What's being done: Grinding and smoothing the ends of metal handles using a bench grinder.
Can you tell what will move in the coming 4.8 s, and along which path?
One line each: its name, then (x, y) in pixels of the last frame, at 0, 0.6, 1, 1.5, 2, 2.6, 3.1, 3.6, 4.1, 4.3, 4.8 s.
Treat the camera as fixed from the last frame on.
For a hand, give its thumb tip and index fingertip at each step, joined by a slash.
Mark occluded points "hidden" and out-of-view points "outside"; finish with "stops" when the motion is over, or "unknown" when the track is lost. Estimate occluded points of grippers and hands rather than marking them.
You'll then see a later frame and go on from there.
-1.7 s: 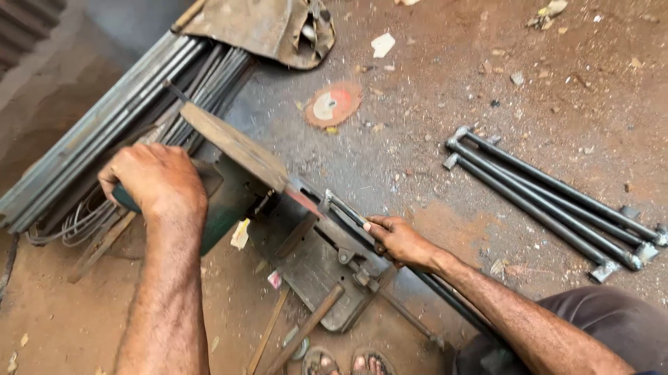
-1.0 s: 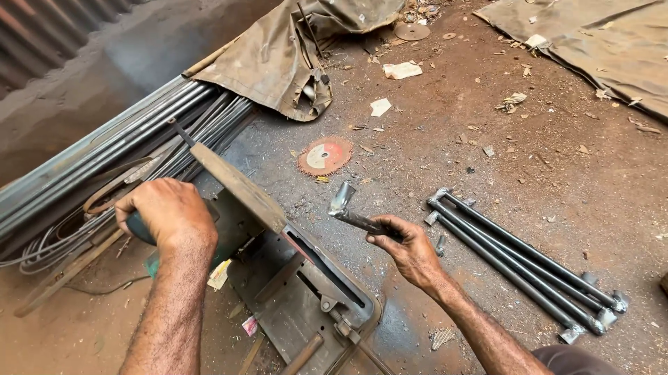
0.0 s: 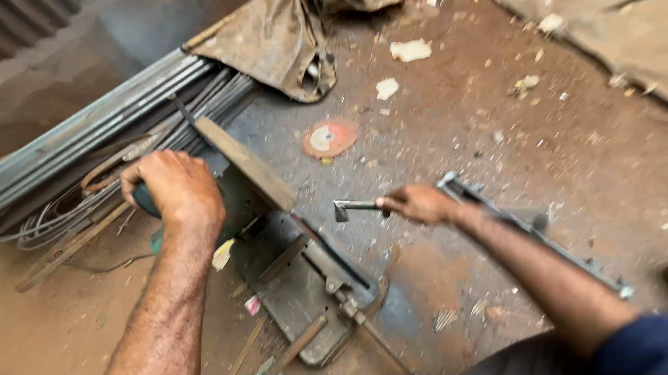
metal rod handle with welded ends: (438, 209) (418, 147) (420, 154) (440, 202) (412, 160) (389, 202) (414, 162) (423, 198) (420, 202) (427, 213) (386, 234)
chop saw head with guard and green motor: (225, 185) (244, 174) (244, 173) (242, 176) (251, 180) (255, 173) (251, 177) (242, 177) (236, 176) (233, 178) (225, 179)
left hand: (195, 202)/(166, 189) (192, 193)/(164, 189) (182, 192)/(158, 186) (180, 196)/(162, 194) (199, 196)/(173, 190) (199, 186)/(184, 181) (187, 202)/(159, 181) (205, 198)/(171, 180) (206, 193)/(171, 181) (202, 189)/(169, 176) (207, 187)/(174, 183)
right hand: (381, 203)/(386, 211) (360, 198)/(375, 197) (358, 204)/(377, 195) (366, 219)/(380, 215) (365, 210)/(388, 199) (356, 208)/(385, 219) (360, 215)/(383, 203) (362, 221)/(366, 210) (363, 225)/(353, 212) (362, 230)/(351, 214) (361, 236)/(357, 218)

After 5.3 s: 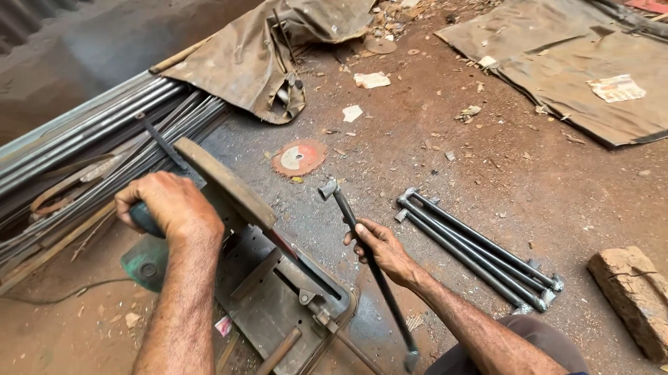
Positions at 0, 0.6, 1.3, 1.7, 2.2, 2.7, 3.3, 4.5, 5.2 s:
metal rod handle with welded ends: (374, 268) (376, 291) (384, 293) (372, 293) (369, 232) (367, 262) (351, 241) (372, 304) (395, 274)
chop saw head with guard and green motor: (207, 203) (213, 194) (213, 187) (213, 187) (214, 193) (205, 196) (199, 203) (207, 196) (208, 193)
left hand: (184, 215)/(149, 213) (185, 214)/(144, 200) (159, 202)/(132, 198) (167, 207)/(137, 200) (179, 213)/(149, 200) (173, 211)/(122, 196) (171, 209)/(142, 199) (168, 210)/(132, 204) (167, 204)/(140, 207)
right hand: (357, 228)/(344, 224) (338, 252)/(332, 239) (341, 254)/(334, 243) (337, 257)/(333, 237) (361, 212)/(357, 207) (369, 253)/(359, 256) (350, 249)/(360, 221) (335, 268)/(326, 280) (343, 263)/(340, 254)

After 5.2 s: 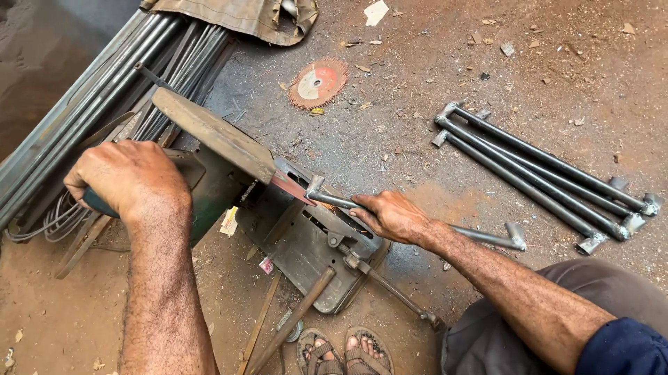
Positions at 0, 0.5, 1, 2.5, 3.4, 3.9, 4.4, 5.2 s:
metal rod handle with welded ends: (412, 221) (425, 211) (394, 237) (412, 236) (417, 210) (394, 258) stops
left hand: (152, 177)/(123, 184) (151, 187)/(120, 187) (152, 189)/(119, 189) (152, 189)/(119, 189) (151, 189)/(116, 189) (152, 187)/(120, 190) (154, 191)/(120, 191) (154, 184)/(121, 186)
right hand: (353, 214)/(351, 203) (366, 208)/(349, 191) (354, 225)/(338, 201) (357, 229)/(347, 204) (369, 211)/(347, 197) (349, 241)/(340, 216) (351, 228)/(341, 226) (352, 243)/(349, 230)

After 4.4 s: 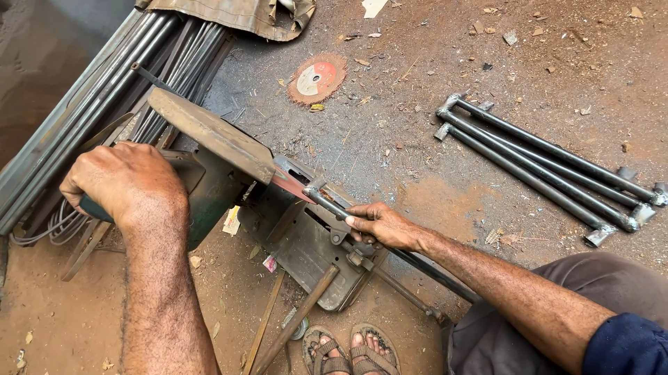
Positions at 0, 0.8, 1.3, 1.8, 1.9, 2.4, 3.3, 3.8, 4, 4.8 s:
metal rod handle with welded ends: (395, 248) (393, 253) (391, 254) (395, 247) (401, 242) (423, 219) (391, 251) (391, 256) (388, 257) (386, 260)
right hand: (349, 221)/(339, 219) (351, 236)/(348, 223) (346, 229)/(343, 233) (353, 217)/(341, 230) (353, 215)/(346, 226) (352, 208)/(353, 207) (342, 215)/(336, 227) (343, 227)/(346, 231) (344, 231)/(347, 233) (342, 232)/(344, 237)

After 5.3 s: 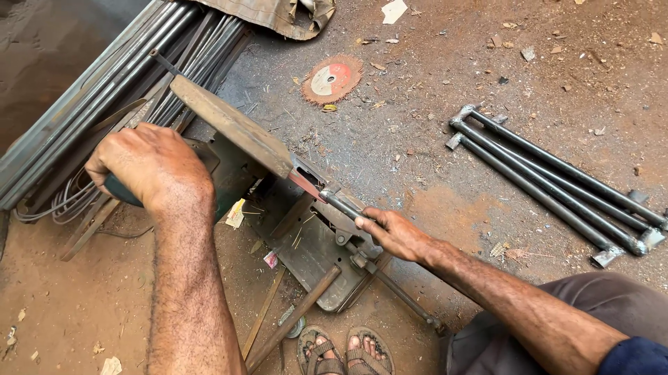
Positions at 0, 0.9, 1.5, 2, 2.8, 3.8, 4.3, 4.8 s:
metal rod handle with welded ends: (405, 250) (405, 180) (403, 135) (392, 106) (371, 92) (410, 160) (424, 131) (412, 168)
chop saw head with guard and green motor: (211, 149) (220, 149) (230, 143) (233, 144) (229, 151) (230, 142) (233, 146) (222, 148)
left hand: (173, 169)/(128, 166) (186, 178)/(141, 167) (180, 172)/(148, 165) (180, 179)/(159, 175) (185, 194)/(168, 190) (178, 165)/(158, 156) (190, 176)/(153, 159) (199, 174)/(151, 161)
right hand: (359, 224)/(362, 233) (354, 185)/(365, 194) (357, 169)/(377, 165) (356, 163)/(374, 148) (344, 158)/(362, 132) (359, 181)/(372, 178) (359, 175)/(367, 162) (362, 183)/(354, 169)

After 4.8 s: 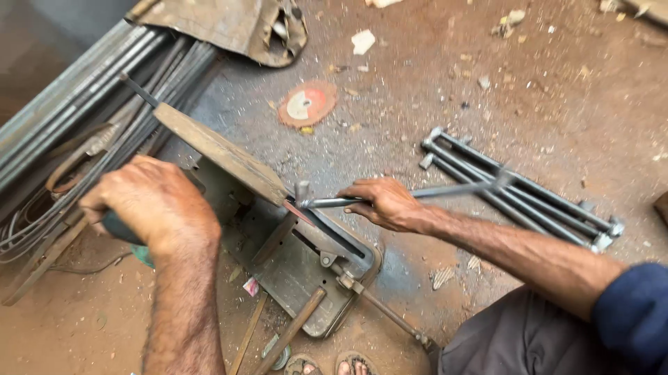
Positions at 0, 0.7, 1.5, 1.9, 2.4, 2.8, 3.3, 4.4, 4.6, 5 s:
metal rod handle with welded ends: (402, 195) (366, 207) (411, 168) (386, 144) (387, 143) (392, 141) (380, 164) (387, 142) (382, 177) (393, 224)
chop saw head with guard and green motor: (200, 177) (189, 184) (189, 186) (208, 177) (210, 175) (208, 174) (209, 178) (214, 184) (202, 197) (175, 217)
left hand: (173, 206)/(117, 192) (170, 204)/(119, 194) (164, 198)/(134, 209) (177, 208)/(124, 188) (159, 217)/(120, 193) (164, 220)/(122, 189) (164, 223)/(121, 196) (180, 219)/(129, 198) (180, 213)/(121, 203) (162, 215)/(113, 219)
right hand: (351, 211)/(342, 197) (353, 223)/(349, 215) (372, 196)/(366, 183) (357, 193)/(349, 184) (356, 192)/(348, 181) (354, 194)/(345, 182) (356, 196)/(346, 188) (355, 197)/(346, 186) (361, 203)/(352, 195) (372, 208)/(366, 223)

